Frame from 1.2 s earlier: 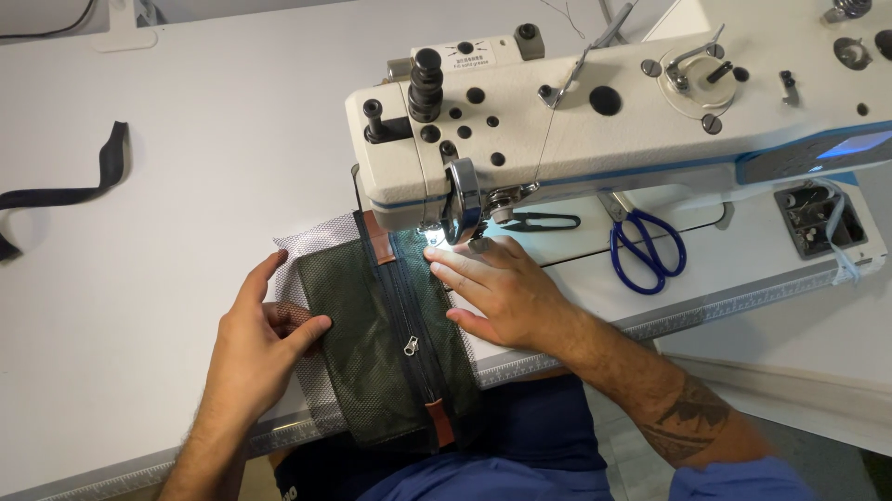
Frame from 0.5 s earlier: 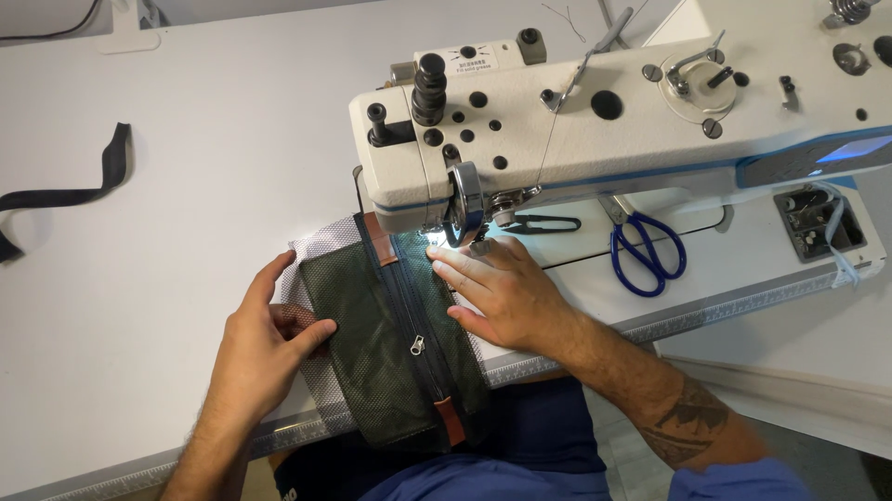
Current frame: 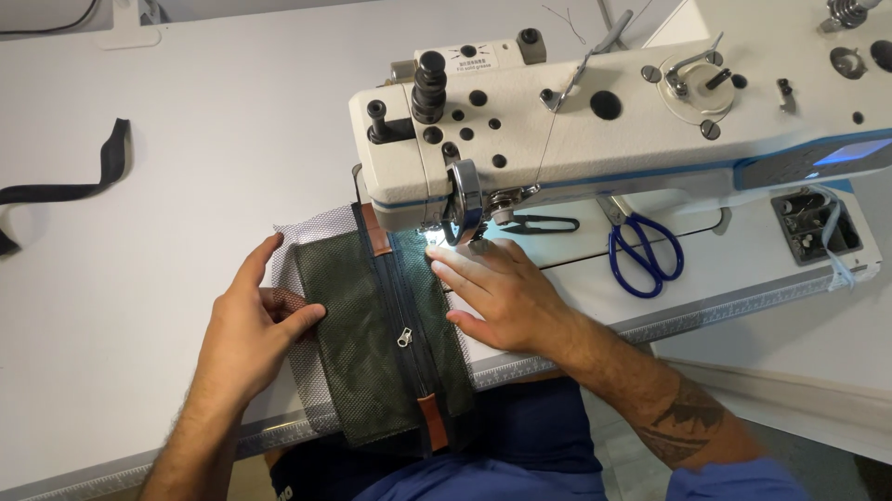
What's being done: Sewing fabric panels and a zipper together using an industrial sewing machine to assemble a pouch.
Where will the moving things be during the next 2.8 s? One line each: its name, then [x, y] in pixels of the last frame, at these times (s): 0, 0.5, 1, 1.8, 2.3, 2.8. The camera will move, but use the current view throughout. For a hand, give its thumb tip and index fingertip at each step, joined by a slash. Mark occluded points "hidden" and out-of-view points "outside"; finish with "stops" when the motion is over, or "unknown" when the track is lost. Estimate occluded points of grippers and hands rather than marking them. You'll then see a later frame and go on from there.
green mesh zipper pouch panel: [374, 327] [373, 326] [366, 315] [363, 302] [367, 310] [367, 320]
left hand: [320, 312]/[274, 243] [318, 309]/[275, 240] [316, 293]/[270, 224] [310, 273]/[264, 207] [319, 284]/[267, 215] [316, 284]/[251, 206]
right hand: [445, 309]/[431, 265] [448, 315]/[433, 273] [448, 319]/[436, 269] [457, 297]/[468, 248] [525, 314]/[527, 278] outside

